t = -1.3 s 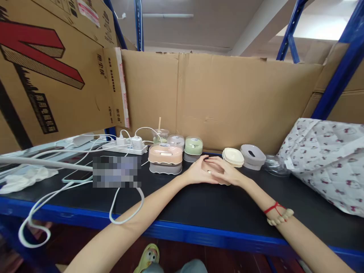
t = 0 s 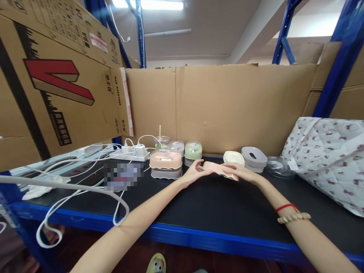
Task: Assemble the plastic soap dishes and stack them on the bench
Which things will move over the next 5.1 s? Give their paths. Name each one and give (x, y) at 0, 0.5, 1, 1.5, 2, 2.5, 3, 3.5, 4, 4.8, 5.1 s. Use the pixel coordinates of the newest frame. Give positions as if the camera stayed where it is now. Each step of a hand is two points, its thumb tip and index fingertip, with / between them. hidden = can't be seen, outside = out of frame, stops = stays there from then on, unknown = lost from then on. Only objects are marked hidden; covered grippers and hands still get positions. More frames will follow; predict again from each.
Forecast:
pink slotted soap dish shell: (219, 170) (211, 164) (216, 157) (258, 148) (256, 151) stops
cream soap dish tray: hidden (210, 170) (208, 166) (208, 166) (210, 167) (210, 167) (211, 162) (212, 155) (233, 146) (233, 155) (232, 155)
left hand: (212, 171)/(205, 161) (212, 165)/(206, 161) (206, 159)/(208, 164) (207, 159)/(209, 166) (210, 160)/(211, 166) (208, 159)/(210, 166) (207, 156)/(212, 164) (207, 154)/(211, 160) (216, 168)/(220, 174) (209, 172)/(209, 181) (176, 175)/(177, 153)
right hand: (221, 169)/(215, 170) (210, 168)/(206, 160) (217, 160)/(211, 159) (248, 153)/(256, 153) (245, 154)/(252, 155) (249, 153)/(252, 153) (231, 160)/(225, 160) (222, 159)/(215, 153) (237, 155)/(231, 148) (233, 161)/(226, 162) (232, 160)/(227, 160)

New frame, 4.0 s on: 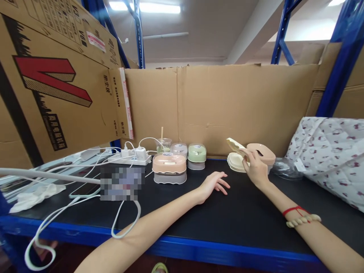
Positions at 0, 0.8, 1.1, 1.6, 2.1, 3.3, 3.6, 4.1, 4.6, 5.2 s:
cream soap dish tray: (239, 148) (239, 157) stops
clear plastic soap dish lid: (169, 159) (169, 159) (177, 159) (180, 159) (221, 167) (283, 141) (288, 154) (283, 157) stops
pink slotted soap dish shell: (169, 165) (169, 165) (177, 166) (180, 166) (226, 181) (226, 177) (225, 175) (225, 176) (226, 175) (226, 171)
left hand: (224, 172)/(228, 177) (218, 176)/(218, 186) (181, 180)/(181, 156) (179, 171)/(182, 157) (223, 189)/(229, 177) (230, 190)/(225, 167) (229, 188)/(223, 170) (231, 192)/(223, 172) (229, 185)/(220, 175) (227, 181)/(214, 165)
right hand: (245, 157)/(237, 150) (239, 164)/(231, 164) (239, 162)/(233, 162) (237, 165)/(231, 163) (229, 166)/(221, 163) (271, 147)/(285, 141) (280, 153)/(286, 153) (277, 155)/(282, 153) (226, 176)/(223, 166) (228, 179)/(225, 168)

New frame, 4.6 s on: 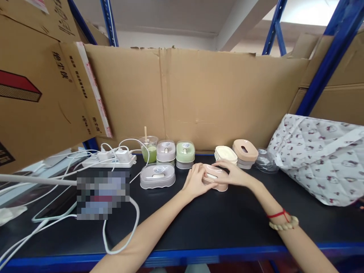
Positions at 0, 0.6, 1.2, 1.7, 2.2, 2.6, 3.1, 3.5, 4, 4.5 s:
pink slotted soap dish shell: (214, 177) (214, 173) (210, 171) (212, 170) (212, 169) (212, 171) (219, 160) (254, 142) (246, 145) (246, 145)
cream soap dish tray: (212, 176) hidden hidden (215, 176) (213, 178) (214, 179) (217, 183) (218, 183) (219, 181) (209, 166)
left hand: (216, 185)/(208, 176) (215, 181)/(202, 164) (212, 177)/(197, 159) (211, 175)/(199, 160) (213, 183)/(199, 159) (213, 179)/(199, 158) (213, 181)/(199, 159) (217, 193)/(214, 175) (218, 194)/(215, 176) (204, 165)/(200, 162)
right hand: (214, 178)/(211, 166) (216, 180)/(213, 167) (215, 173)/(211, 168) (218, 168)/(210, 169) (219, 165)/(211, 172) (217, 170)/(212, 172) (220, 169)/(216, 155) (244, 148)/(248, 147) (238, 150)/(244, 146) (217, 169)/(211, 158)

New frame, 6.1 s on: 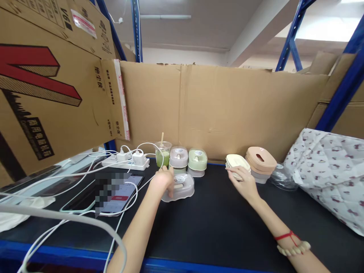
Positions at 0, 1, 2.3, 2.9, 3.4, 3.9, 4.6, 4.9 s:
clear plastic soap dish lid: (180, 180) (222, 172) (285, 170) (282, 167) (283, 173) stops
gray slotted soap dish shell: (179, 188) (215, 194) (236, 215) (222, 185) (223, 188) (223, 183) (238, 164) (266, 150)
cream soap dish tray: hidden (215, 193) (235, 209) (222, 184) (224, 188) (226, 187) (229, 184) (228, 191)
left hand: (176, 198)/(178, 169) (214, 212)/(197, 180) (237, 240)/(234, 191) (226, 201)/(210, 165) (225, 201)/(212, 168) (222, 180)/(212, 168) (223, 179)/(218, 165) (220, 179)/(216, 171)
right hand: (229, 171)/(223, 171) (222, 178)/(219, 168) (277, 165)/(282, 165) (271, 159)/(269, 156) (226, 200)/(217, 178) (229, 184)/(217, 177) (247, 165)/(231, 163) (255, 155)/(260, 155)

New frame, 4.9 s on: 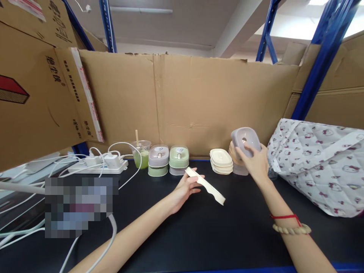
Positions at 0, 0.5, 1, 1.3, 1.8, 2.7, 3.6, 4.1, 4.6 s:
cream soap dish tray: (206, 186) (211, 190) (207, 184) (204, 177) (197, 157) (220, 154) stops
clear plastic soap dish lid: (179, 152) (179, 152) (179, 152) (179, 152) (179, 152) (178, 151) (198, 177) (201, 179) (206, 167)
green slotted soap dish shell: (179, 159) (179, 159) (179, 159) (179, 159) (179, 159) (180, 159) (200, 189) stops
left hand: (198, 174)/(197, 166) (204, 178)/(202, 170) (199, 174)/(199, 169) (192, 166)/(195, 165) (182, 154)/(186, 155) (173, 165)/(179, 153) (206, 199)/(202, 185) (200, 204)/(198, 175) (196, 195)/(190, 160)
right hand: (235, 146)/(240, 146) (234, 150)/(242, 147) (236, 150)/(238, 148) (238, 150)/(238, 144) (212, 166)/(202, 159) (219, 162)/(219, 156) (198, 182)/(193, 177) (204, 194)/(196, 180) (207, 178)/(204, 158)

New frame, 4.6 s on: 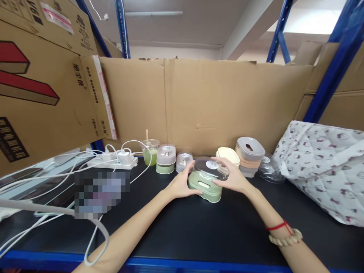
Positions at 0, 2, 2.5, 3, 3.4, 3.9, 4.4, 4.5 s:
clear plastic soap dish lid: (211, 168) (269, 167) (269, 165) (270, 163) (270, 163) (270, 163) hidden hidden
green slotted soap dish shell: (205, 187) (209, 180) (213, 184) (209, 180) (208, 174) (209, 163) (256, 138) (257, 141)
cream soap dish tray: (204, 184) hidden hidden hidden hidden (206, 174) (212, 184) (213, 184)
left hand: (201, 195)/(196, 161) (201, 171)/(199, 168) (204, 172)/(202, 171) (202, 172)/(199, 165) (200, 170)/(196, 162) (196, 165)/(194, 159) (203, 171)/(200, 171) (205, 173)/(201, 173)
right hand: (212, 178)/(210, 160) (253, 175)/(271, 161) (266, 167)/(266, 159) (228, 166)/(226, 154) (213, 182)/(206, 171) (219, 162)/(206, 167) (245, 147)/(257, 142) (246, 147)/(258, 141)

